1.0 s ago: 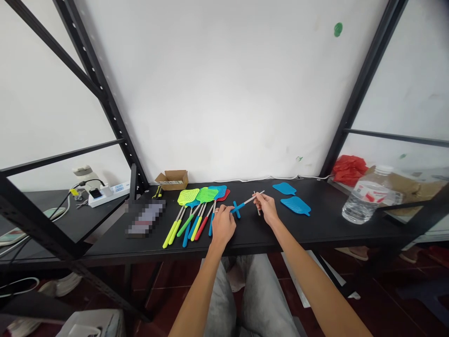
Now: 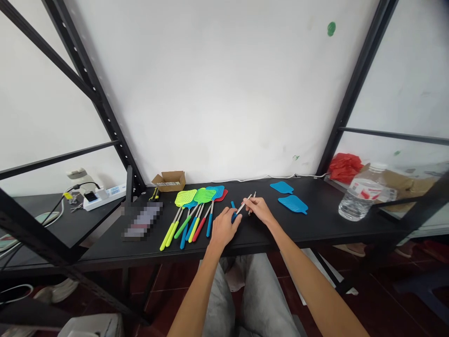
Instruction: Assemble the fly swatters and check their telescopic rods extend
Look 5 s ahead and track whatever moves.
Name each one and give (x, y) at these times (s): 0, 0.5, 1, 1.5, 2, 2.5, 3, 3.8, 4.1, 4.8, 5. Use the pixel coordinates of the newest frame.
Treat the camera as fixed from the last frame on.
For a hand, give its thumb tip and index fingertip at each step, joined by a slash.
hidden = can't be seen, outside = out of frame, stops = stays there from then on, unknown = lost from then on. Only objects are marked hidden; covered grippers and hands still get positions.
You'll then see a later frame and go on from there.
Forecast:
blue swatter head: (293, 204) (293, 204) (291, 205) (269, 194) (265, 195) (264, 194) (264, 193) (262, 196) (263, 195) (263, 198) (260, 192)
left hand: (238, 215)/(238, 212) (234, 212)/(235, 213) (234, 213)/(236, 209) (238, 214)/(236, 217) (238, 216)/(237, 218) (237, 215)/(236, 218) (237, 216)/(238, 218) (237, 216)/(236, 219) (237, 216)/(236, 221) (239, 217)/(238, 222) (234, 213)/(237, 208)
right hand: (245, 199)/(244, 206) (267, 198)/(270, 196) (282, 196)/(282, 194) (276, 197)/(278, 198) (272, 196)/(273, 198) (271, 197)/(271, 199) (272, 198)/(273, 199) (267, 199)/(268, 202) (268, 200)/(268, 203) (267, 203)/(266, 211) (265, 202)/(262, 208)

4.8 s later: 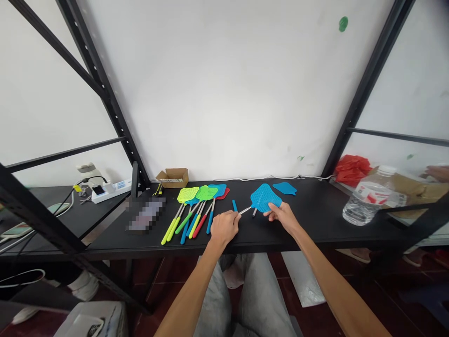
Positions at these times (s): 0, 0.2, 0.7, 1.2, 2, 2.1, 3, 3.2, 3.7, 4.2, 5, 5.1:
metal rod with blue handle: (241, 213) (240, 208) (213, 207) (212, 218) stops
telescopic metal rod: (255, 211) (255, 211) (255, 211) (256, 203) (265, 195) (265, 196) (255, 200) (251, 202) (249, 205) stops
blue handle grip: (235, 206) (235, 206) (235, 206) (233, 205) (244, 209) (244, 209) (240, 209) (239, 209) hidden hidden hidden hidden
blue swatter head: (265, 198) (261, 191) (213, 190) stops
left hand: (240, 216)/(238, 221) (235, 212)/(238, 206) (213, 215)/(212, 212) (241, 211)/(238, 210) (239, 213)/(243, 207) (239, 213)/(243, 207) (239, 213)/(244, 208) (239, 212)/(243, 208) (241, 212)/(244, 208) (243, 211)/(242, 212) stops
right hand: (268, 203)/(267, 211) (267, 202)/(263, 208) (265, 203)/(261, 205) (252, 206)/(257, 209) (258, 196)/(256, 200) (258, 196)/(256, 199) (255, 199)/(250, 202) (265, 193)/(260, 196) (257, 198)/(257, 205) stops

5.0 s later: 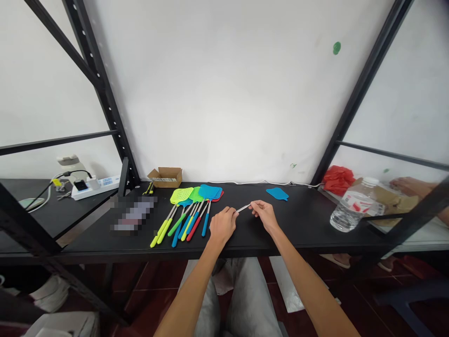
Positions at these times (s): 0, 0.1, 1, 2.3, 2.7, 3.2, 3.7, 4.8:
blue swatter head: (278, 194) (278, 194) (264, 198) (266, 197) (266, 198) (266, 198) (264, 198) (200, 194)
left hand: (237, 213)/(236, 215) (237, 214)/(236, 215) (235, 211)/(234, 214) (236, 212)/(236, 215) (236, 212)/(236, 213) (235, 214)/(236, 216) (235, 214)/(237, 218) (199, 218)/(194, 212)
right hand: (252, 202)/(251, 205) (252, 203)/(251, 207) (266, 203)/(270, 199) (265, 201)/(266, 201) (266, 202)/(267, 202) (265, 204)/(267, 208) (262, 205)/(264, 209) (260, 205)/(254, 208)

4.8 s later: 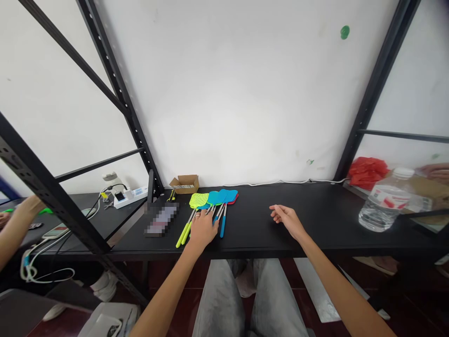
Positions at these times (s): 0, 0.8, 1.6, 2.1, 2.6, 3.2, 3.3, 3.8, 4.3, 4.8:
bunch of colorful fly swatters: (207, 211) (221, 209) (244, 209) (238, 212) (241, 215) (243, 214) (243, 214) (242, 214) (239, 212) (236, 213)
red fly swatter: hidden hidden (264, 225) (268, 226) (266, 224) (269, 217) stops
left hand: (216, 219)/(212, 214) (237, 224)/(220, 208) (251, 225)/(245, 212) (246, 231)/(240, 214) (249, 235)/(248, 220) (247, 231)/(241, 217) (246, 231)/(241, 217) (244, 230)/(237, 215) (238, 225)/(231, 212) (239, 226)/(232, 214)
right hand: (275, 205)/(270, 208) (275, 205)/(270, 209) (260, 221)/(255, 213) (265, 219)/(258, 217) (268, 218)/(259, 215) (266, 216)/(264, 213) (266, 216)/(265, 215) (267, 215)/(266, 212) (276, 216)/(270, 208) (277, 214)/(275, 208)

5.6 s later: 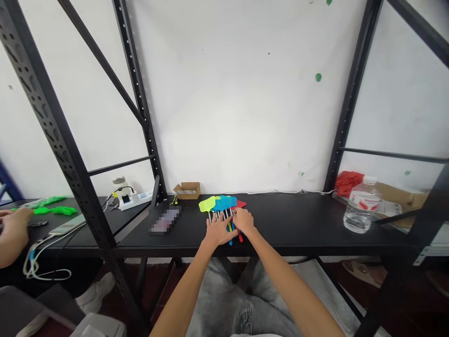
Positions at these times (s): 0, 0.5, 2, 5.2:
bunch of colorful fly swatters: (222, 213) (221, 214) (211, 214) (211, 214)
red fly swatter: (239, 217) hidden (235, 200) (234, 208)
left hand: (237, 231)/(232, 216) (233, 229)/(233, 218) (230, 190)/(231, 192) unknown
right hand: (236, 216)/(234, 214) (240, 219)/(243, 218) (235, 203)/(234, 205) (259, 202)/(256, 205)

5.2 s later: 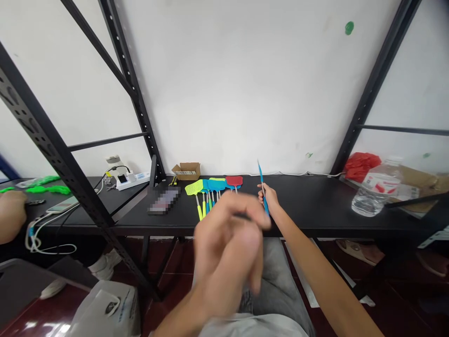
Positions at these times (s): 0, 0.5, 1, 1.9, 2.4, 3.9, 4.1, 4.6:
red fly swatter: (235, 187) (235, 187) (224, 189) (229, 191) stops
blue fly swatter: (263, 189) (263, 188) (260, 192) (254, 195) (261, 194) (254, 190) (256, 192) (275, 187)
right hand: (262, 183)/(259, 186) (263, 179)/(260, 181) (260, 180)/(259, 185) (256, 181)/(255, 189) (269, 176)/(266, 184) (250, 185)/(250, 194) (254, 182)/(254, 191) (280, 170)/(280, 178)

